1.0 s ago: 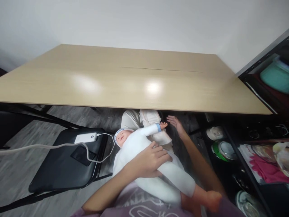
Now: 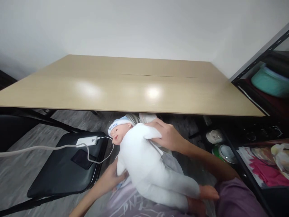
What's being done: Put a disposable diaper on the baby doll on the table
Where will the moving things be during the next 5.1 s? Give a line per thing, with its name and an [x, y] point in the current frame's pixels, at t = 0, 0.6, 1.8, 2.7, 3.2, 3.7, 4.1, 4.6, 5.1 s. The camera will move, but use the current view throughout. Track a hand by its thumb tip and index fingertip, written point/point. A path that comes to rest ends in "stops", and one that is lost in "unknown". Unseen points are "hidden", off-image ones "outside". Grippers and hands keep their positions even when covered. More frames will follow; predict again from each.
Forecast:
baby doll in white outfit: [143, 158] [157, 109] [149, 82] [148, 72] [148, 73] [148, 72] [149, 70] stops
left hand: [127, 169]/[127, 153] [137, 107]/[139, 101] [135, 79]/[129, 76] [132, 75]/[126, 70] [129, 76]/[127, 71] [128, 75]/[127, 72] [126, 77]/[124, 75] [141, 128]/[138, 125] [153, 127]/[150, 131]
right hand: [148, 138]/[144, 127] [176, 102]/[178, 98] [165, 82]/[167, 77] [167, 75]/[168, 72] [168, 77]/[169, 74] [169, 77]/[169, 73] [168, 80]/[171, 74] [164, 131]/[164, 131] [155, 126]/[156, 132]

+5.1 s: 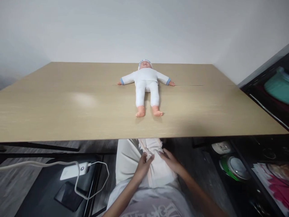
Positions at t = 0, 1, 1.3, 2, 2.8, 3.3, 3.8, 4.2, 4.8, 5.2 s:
baby doll in white outfit: [146, 79] [146, 79] [146, 79] [146, 79] [146, 79] [146, 77] [143, 74] [143, 75] [144, 77] [143, 77]
white disposable diaper: [156, 160] [154, 154] [154, 155] [147, 133] [148, 132] [153, 134] [146, 105] [145, 103] [142, 101] [142, 101]
left hand: [155, 154]/[153, 154] [150, 157]/[148, 148] [147, 157]/[146, 152] [131, 121]/[136, 113] [152, 109]/[155, 108] [156, 78]/[155, 69] [149, 68]/[148, 61] [150, 70]/[151, 64] [131, 106]/[135, 98] [131, 109]/[135, 102]
right hand: [158, 152]/[159, 155] [158, 157]/[157, 152] [163, 150]/[163, 137] [142, 139]/[140, 123] [142, 138]/[140, 123] [140, 121]/[138, 109] [136, 90]/[140, 87] [147, 90]/[148, 91] [161, 103]/[154, 102] [164, 104]/[154, 105]

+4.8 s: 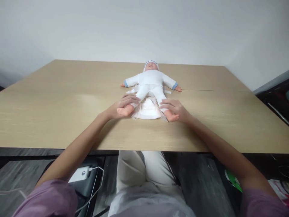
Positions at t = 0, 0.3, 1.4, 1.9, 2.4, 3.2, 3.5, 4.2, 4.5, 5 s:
baby doll in white outfit: [151, 82] [150, 82] [151, 82] [153, 88] [154, 93] [152, 93] stops
white disposable diaper: [148, 108] [148, 108] [150, 102] [152, 102] [154, 101] [151, 102] [152, 103] [153, 105] stops
left hand: [136, 113]/[140, 105] [135, 116]/[140, 108] [142, 99]/[141, 101] unknown
right hand: [168, 111]/[160, 109] [171, 112]/[160, 111] [161, 102]/[160, 104] unknown

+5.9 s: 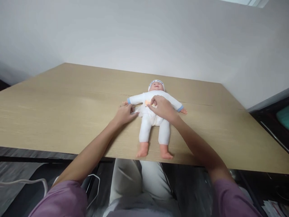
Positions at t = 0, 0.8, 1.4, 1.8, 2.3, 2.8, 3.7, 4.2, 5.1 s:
baby doll in white outfit: [155, 104] [155, 104] [155, 104] [155, 104] [155, 104] [155, 104] [155, 104] [155, 104] [168, 122]
white disposable diaper: [153, 113] [154, 114] [154, 113] [157, 113] [156, 112] [156, 113] [157, 114] [157, 114] [176, 137]
left hand: [138, 113]/[133, 112] [150, 97]/[149, 103] [145, 100]/[143, 100] [154, 129]/[150, 129] [154, 123]/[148, 125] [153, 123]/[148, 121] [152, 117]/[151, 119] [146, 118]/[143, 115] [145, 122]/[133, 117]
right hand: [149, 104]/[152, 105] [149, 102]/[152, 105] [162, 102]/[157, 100] [161, 128]/[162, 128] [157, 128]/[158, 126] [157, 128]/[160, 124] [161, 122]/[163, 124] [172, 124]/[168, 122] [178, 109]/[177, 105]

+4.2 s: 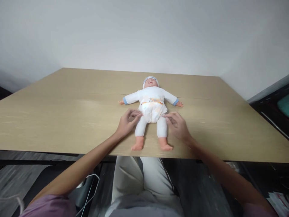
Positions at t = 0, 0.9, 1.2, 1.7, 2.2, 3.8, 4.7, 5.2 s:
baby doll in white outfit: [152, 101] [162, 117] [170, 216] outside outside outside outside outside
white disposable diaper: [152, 110] [172, 132] outside outside outside outside outside outside
left hand: [141, 114]/[139, 113] [140, 118]/[128, 114] outside/[130, 203] outside outside outside outside outside
right hand: [167, 119]/[164, 117] [173, 104]/[172, 100] [177, 178]/[167, 159] [170, 208]/[161, 198] outside outside [176, 202]/[174, 195] outside/[163, 213]

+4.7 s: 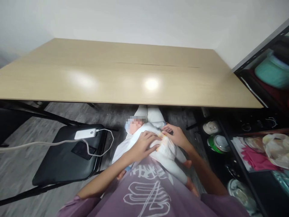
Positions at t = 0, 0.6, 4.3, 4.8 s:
baby doll in white outfit: [154, 143] [150, 143] [146, 145] [147, 146]
left hand: [159, 146]/[161, 141] [159, 142]/[159, 141] [167, 161]/[173, 155] [170, 161]/[173, 154]
right hand: [163, 131]/[162, 130] [160, 136]/[154, 135] unknown

